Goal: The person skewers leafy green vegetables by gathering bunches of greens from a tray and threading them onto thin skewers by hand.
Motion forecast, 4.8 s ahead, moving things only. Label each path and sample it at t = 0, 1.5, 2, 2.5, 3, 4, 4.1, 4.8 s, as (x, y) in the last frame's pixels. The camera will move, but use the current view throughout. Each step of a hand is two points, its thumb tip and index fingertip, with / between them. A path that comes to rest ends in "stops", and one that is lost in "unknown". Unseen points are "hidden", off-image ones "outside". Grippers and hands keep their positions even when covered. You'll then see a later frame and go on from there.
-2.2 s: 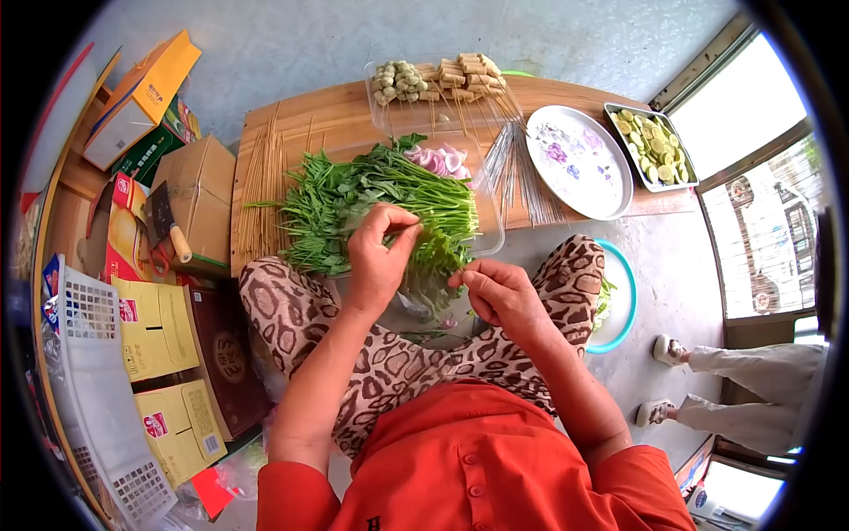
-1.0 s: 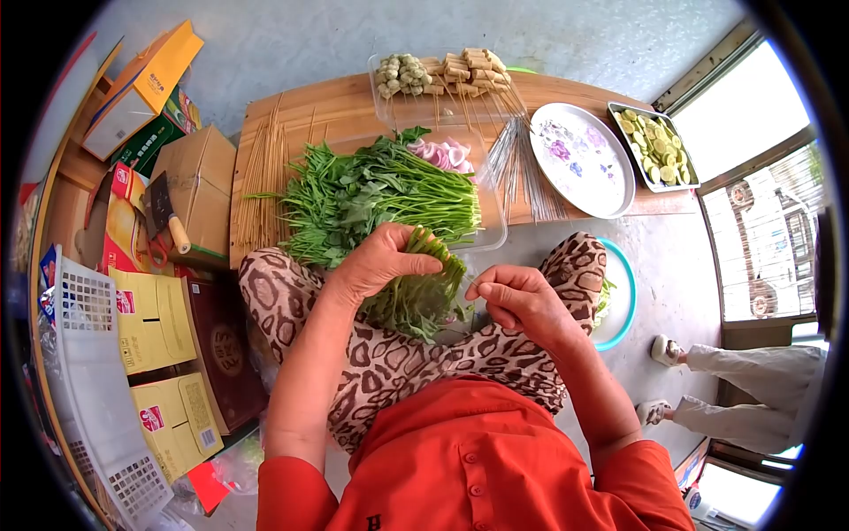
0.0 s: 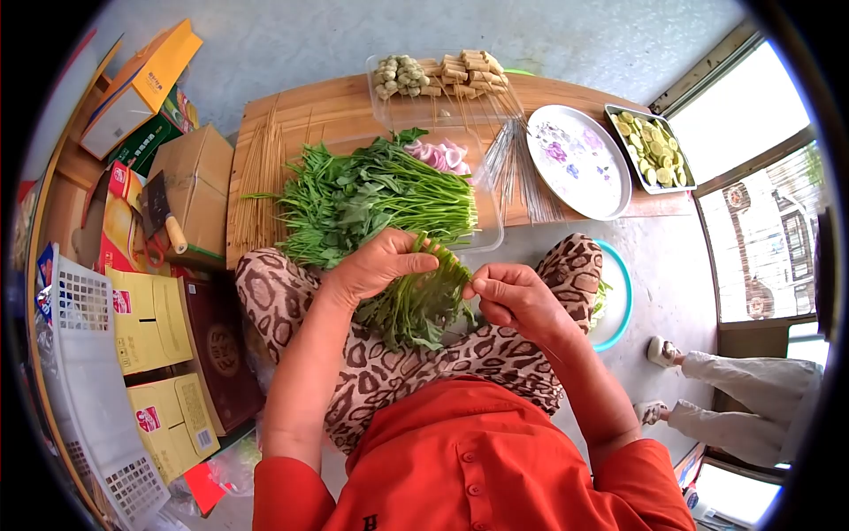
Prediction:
skewer of leafy greens: (422, 295) (430, 300) (487, 288) (513, 300) (518, 295) hidden hidden (495, 283)
few leafy green stems: hidden hidden hidden hidden hidden hidden (412, 158) (391, 152)
left hand: (434, 262)/(446, 257) (452, 285)/(449, 273) (431, 205)/(439, 205) (425, 170)/(433, 165) (443, 183)/(457, 169) (436, 194)/(454, 179) (437, 195)/(452, 184) (375, 76)/(376, 54)
right hand: (478, 279)/(469, 297) (486, 290)/(477, 306) (518, 306)/(512, 321) (547, 318)/(538, 331) (546, 315)/(535, 327) unknown

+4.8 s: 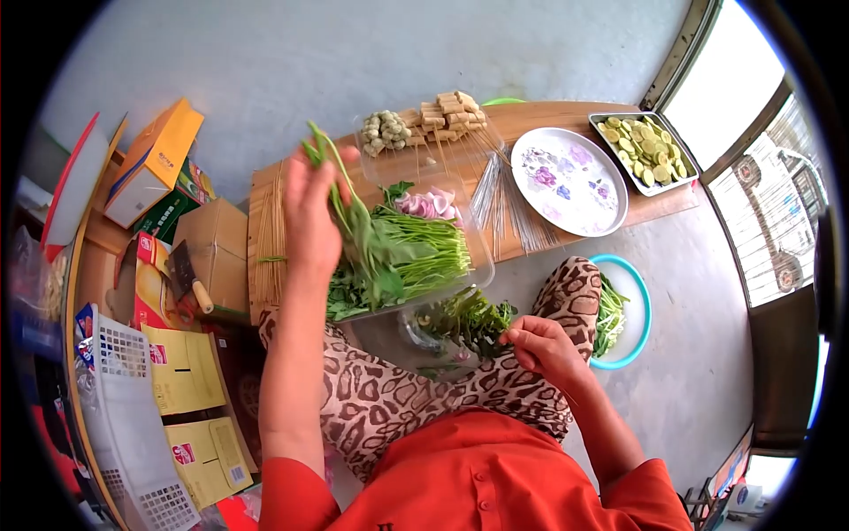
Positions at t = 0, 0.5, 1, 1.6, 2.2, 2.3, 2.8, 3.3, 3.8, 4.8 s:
skewer of leafy greens: (474, 320) (445, 302) (434, 301) (436, 303) stops
few leafy green stems: (356, 223) (396, 280) (389, 289) (391, 292) (385, 294) (385, 295) (383, 296) (381, 295) (386, 287) (378, 290)
left hand: (329, 162)/(328, 141) (387, 254)/(390, 241) (387, 261)/(393, 254) stops
right hand: (512, 330)/(506, 343) (477, 314)/(470, 327) (464, 309)/(456, 322) unknown

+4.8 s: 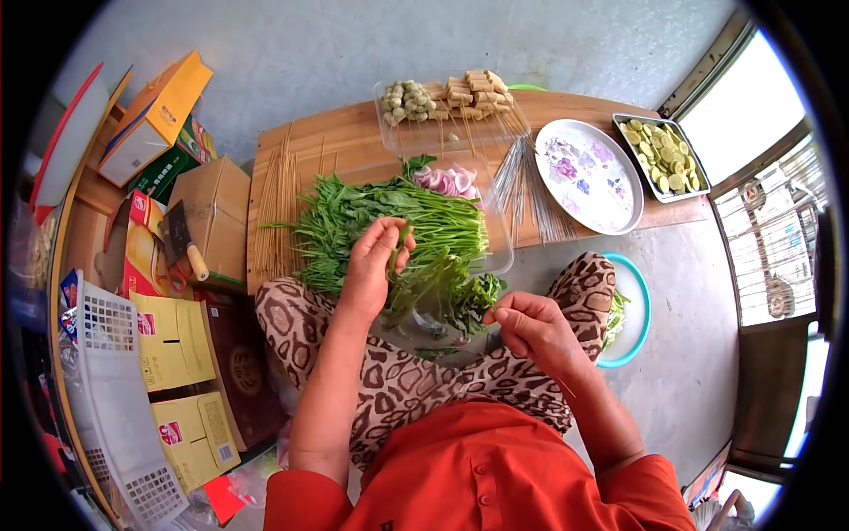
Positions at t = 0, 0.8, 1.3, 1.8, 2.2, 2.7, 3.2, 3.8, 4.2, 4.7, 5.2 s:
skewer of leafy greens: (464, 295) (450, 292) (516, 282) (497, 284) (522, 282) (520, 292) (451, 297) (437, 283) stops
few leafy green stems: (401, 268) (387, 253) (406, 189) (384, 174) (408, 257) (412, 248) (391, 249) stops
left hand: (390, 225)/(407, 230) (373, 213)/(374, 196) (403, 154)/(409, 140) (383, 109)/(384, 104) (402, 254)/(408, 248) (417, 245)/(411, 239) (383, 218)/(389, 212) (388, 226)/(395, 220) stops
right hand: (499, 312)/(490, 324) (493, 299)/(482, 310) (562, 309)/(551, 322) (551, 311)/(539, 323) (579, 315)/(567, 327) (575, 321)/(561, 333) (504, 313)/(494, 326) (486, 304)/(478, 319) (483, 304)/(474, 319) (480, 306)/(471, 321) unknown

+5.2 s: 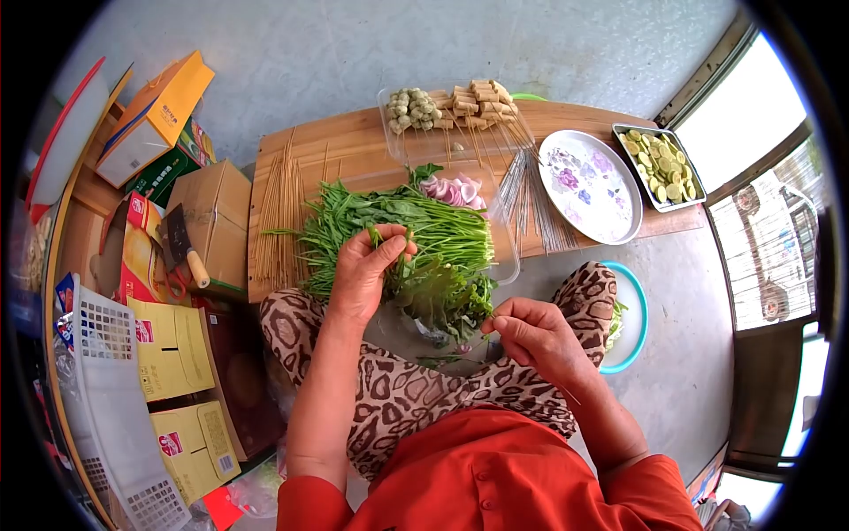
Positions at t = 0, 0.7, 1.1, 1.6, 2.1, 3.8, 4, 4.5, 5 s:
few leafy green stems: (401, 263) (398, 267) (399, 263) (399, 266) (399, 266) (397, 271) (395, 274) stops

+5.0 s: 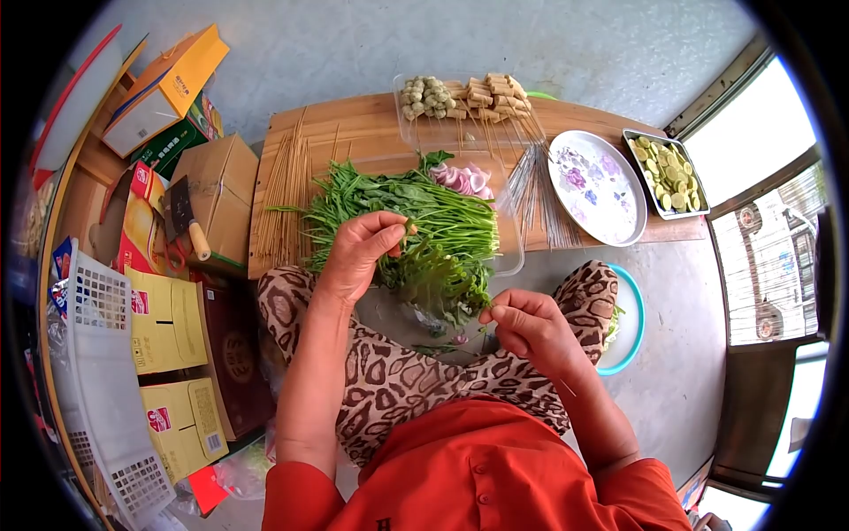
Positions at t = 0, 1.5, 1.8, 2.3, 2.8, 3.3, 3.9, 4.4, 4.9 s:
skewer of leafy greens: (447, 279) (444, 281) (448, 274) (443, 273) (445, 280) (444, 286) (439, 289) stops
few leafy green stems: (398, 256) (407, 263) (413, 261) (411, 258) (417, 267) (420, 271) hidden hidden hidden
left hand: (398, 229)/(406, 224) (405, 234)/(414, 231) (422, 238)/(426, 234) (412, 226)/(418, 220) (440, 255)/(441, 242) (439, 265)/(437, 249) (439, 266)/(440, 248) stops
right hand: (495, 309)/(486, 322) (492, 300)/(479, 315) (498, 291)/(483, 305) (494, 289)/(480, 303) (498, 289)/(482, 305) (503, 287)/(486, 304) (501, 285)/(487, 302) (501, 280)/(486, 297) (504, 279)/(489, 295)

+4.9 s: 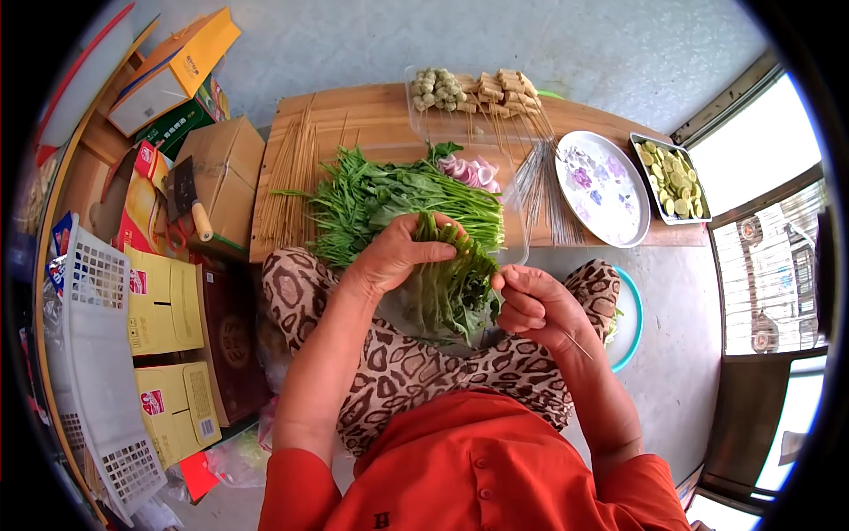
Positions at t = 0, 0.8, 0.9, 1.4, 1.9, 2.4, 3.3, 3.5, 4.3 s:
skewer of leafy greens: (455, 279) (452, 275) (450, 276) (475, 277) (659, 196) (620, 181) stops
thin metal skewer: hidden hidden hidden hidden hidden hidden (551, 210) (548, 204) (544, 239)
left hand: (452, 250)/(456, 232) (441, 246)/(449, 232) (447, 249)/(456, 233) (459, 264)/(468, 233) (447, 226)/(449, 217) (449, 231)/(450, 226) (463, 246)/(465, 237) stops
right hand: (514, 268)/(499, 284) (517, 275)/(504, 289) (516, 273)/(502, 288) (547, 285)/(526, 292) (711, 227)/(697, 217) (593, 187)/(590, 187) (557, 214)/(562, 219) (551, 221)/(553, 222) (545, 257)/(545, 266)

